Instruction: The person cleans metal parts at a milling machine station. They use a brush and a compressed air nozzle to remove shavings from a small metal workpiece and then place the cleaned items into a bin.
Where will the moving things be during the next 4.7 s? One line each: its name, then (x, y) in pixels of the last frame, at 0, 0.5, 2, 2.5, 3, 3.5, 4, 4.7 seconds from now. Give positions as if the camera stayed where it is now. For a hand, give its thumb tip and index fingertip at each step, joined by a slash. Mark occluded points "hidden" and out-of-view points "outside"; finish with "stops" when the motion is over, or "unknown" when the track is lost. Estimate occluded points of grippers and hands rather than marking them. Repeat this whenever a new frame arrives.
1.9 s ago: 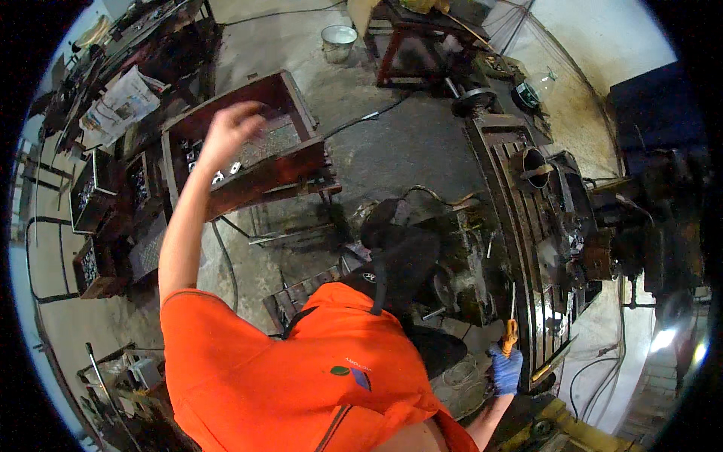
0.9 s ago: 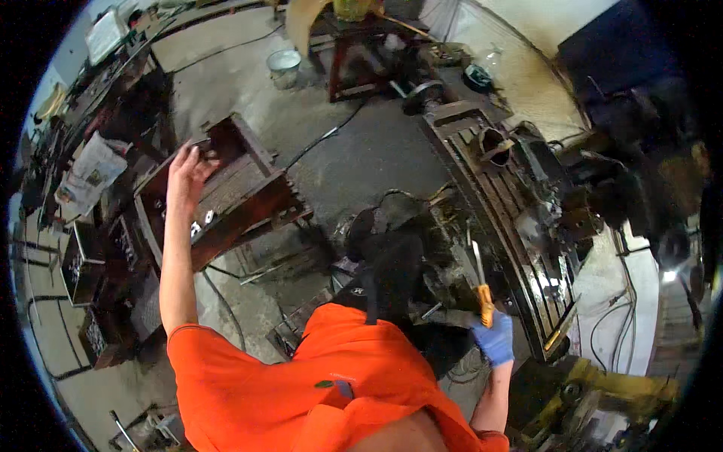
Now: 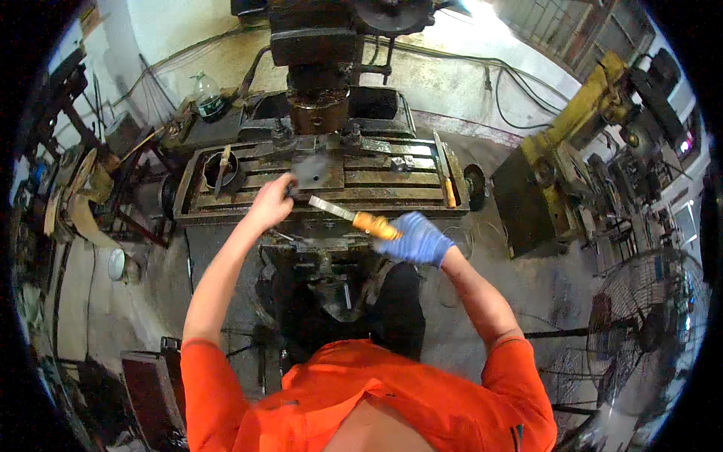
long machine feed lever: hidden outside (559, 66) (528, 97) (524, 100) (509, 117) (495, 124) (504, 121)
small metal workpiece: (294, 191) (310, 155) (316, 145) (320, 144) (317, 145) (318, 147) (318, 147) hidden
left hand: (287, 198)/(293, 180) (305, 169)/(310, 153) (318, 152)/(307, 151) (320, 150)/(312, 144) (314, 151)/(306, 143) (285, 181)/(285, 171) (276, 190)/(275, 180) (179, 267)/(175, 255)
right hand: (376, 247)/(394, 244) (373, 229)/(380, 223) (603, 79)/(580, 76) (572, 133)/(550, 119) (567, 134)/(546, 128) (547, 153)/(524, 144) (531, 160)/(508, 153) (513, 143)/(522, 130)

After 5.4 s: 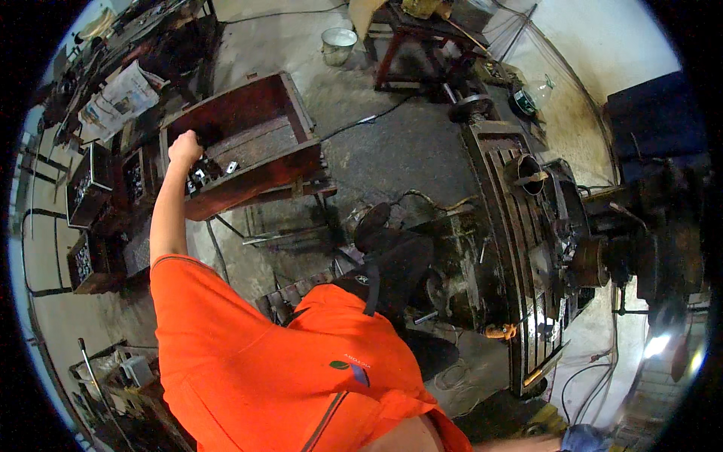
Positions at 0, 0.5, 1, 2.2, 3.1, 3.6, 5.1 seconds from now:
yellow-handled metal tool: (505, 331) (505, 331) (505, 331) (548, 279) (518, 324) (505, 329) (505, 329)
small metal workpiece: hidden hidden (232, 105) (483, 199) (556, 270) (565, 269) (566, 275)
left hand: (195, 148)/(192, 141) (198, 147)/(195, 142) (234, 95)/(236, 95) (473, 179)/(466, 178) (538, 263)/(549, 257) (548, 264)/(552, 259) (549, 229)/(562, 215)

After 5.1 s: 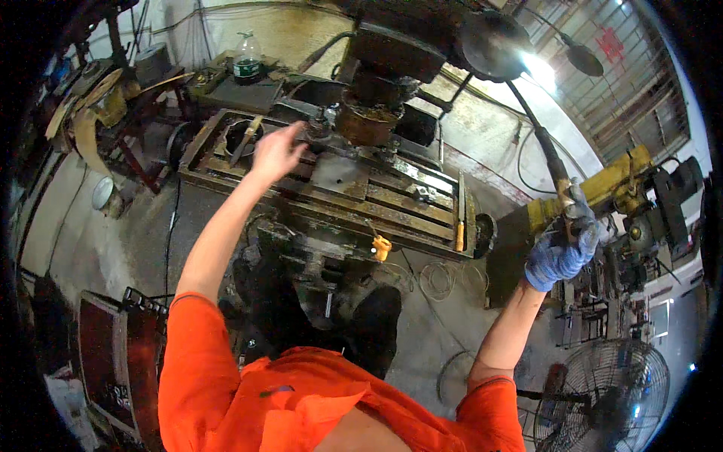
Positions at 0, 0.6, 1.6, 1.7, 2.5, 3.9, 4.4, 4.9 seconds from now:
yellow-handled metal tool: (381, 244) (381, 244) (381, 244) (381, 244) (381, 244) (381, 244) (381, 244) (423, 223)
long machine feed lever: (561, 183) (560, 183) (540, 194) (540, 194) (545, 199) hidden (643, 113) (643, 113)
wooden-handled brush: (245, 139) (310, 144) (337, 162) (338, 162) (338, 162) (321, 147) (247, 135) (242, 142)
left hand: (302, 146)/(299, 123) (290, 151)/(291, 147) (317, 167)/(320, 161) (317, 168)/(321, 161) (317, 167)/(319, 162) (305, 150)/(303, 146) (242, 155)/(238, 147) (166, 196)/(166, 186)
right hand: (591, 229)/(572, 214) (591, 223)/(571, 205) (563, 236)/(547, 209) (561, 236)/(546, 209) (559, 227)/(552, 203) (652, 147)/(658, 132) (389, 263)/(395, 258) (395, 244)/(408, 234)

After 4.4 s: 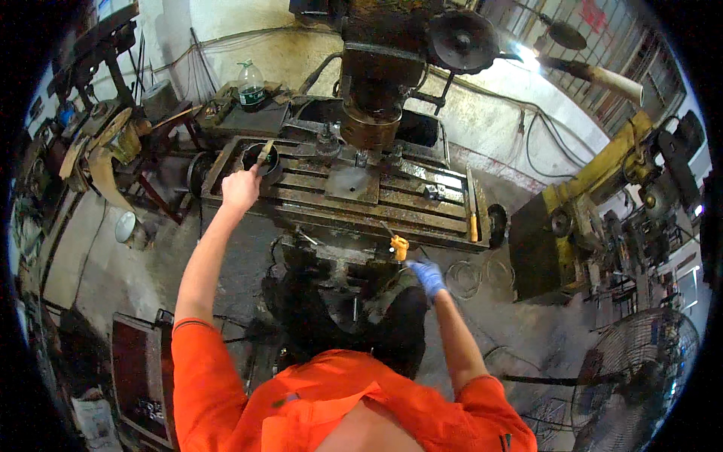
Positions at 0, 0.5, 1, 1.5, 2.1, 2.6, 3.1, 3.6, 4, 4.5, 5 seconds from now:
yellow-handled metal tool: (399, 243) (433, 219) (371, 173) (323, 268) (302, 281) (313, 277) (312, 279) (282, 288) (406, 213) (396, 241) (395, 243)
small metal workpiece: hidden hidden (364, 160) (282, 249) (134, 347) hidden hidden hidden hidden hidden hidden
small metal workpiece: hidden hidden hidden hidden hidden (139, 412) (125, 380) (214, 267) (335, 173) (344, 177) (360, 161)
left hand: (258, 177)/(253, 170) (191, 221)/(190, 212) (230, 228)/(230, 224) (286, 248)/(293, 241) (140, 351)/(132, 342) (149, 405)/(149, 404) (124, 381)/(125, 382) (219, 250)/(215, 256) (340, 176)/(328, 173) (340, 185)/(341, 172) (359, 171)/(358, 160)
right hand: (408, 263)/(414, 259) (409, 241)/(421, 231) (377, 193)/(386, 192) (335, 292)/(351, 283) (317, 308)/(331, 300) (329, 304)/(337, 296) (328, 306)/(333, 293) (304, 307)/(327, 296) (401, 231)/(406, 223) (392, 250)/(401, 248) (429, 268)/(435, 263)

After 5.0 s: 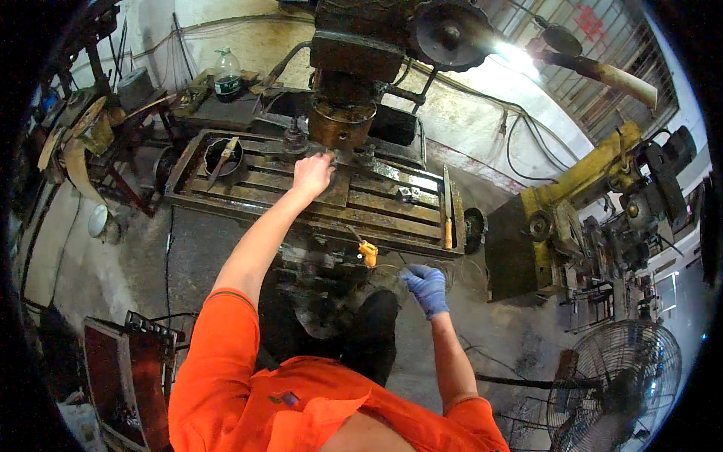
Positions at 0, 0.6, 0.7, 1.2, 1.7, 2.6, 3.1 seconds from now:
long machine feed lever: (616, 77) (616, 77) (616, 77) (546, 164) (537, 169) (542, 172) (548, 171)
left hand: (331, 169)/(331, 158) (328, 163)/(322, 151) (323, 163)/(320, 149) (329, 165)/(321, 156) (328, 164)/(321, 155) (224, 165)/(216, 144) (209, 168)/(212, 164)
right hand: (402, 275)/(408, 270) (555, 158)/(558, 147) (634, 127)/(631, 99) (594, 217)/(571, 203) (575, 215)/(557, 197) (581, 216)/(557, 200) (587, 207)/(563, 187)

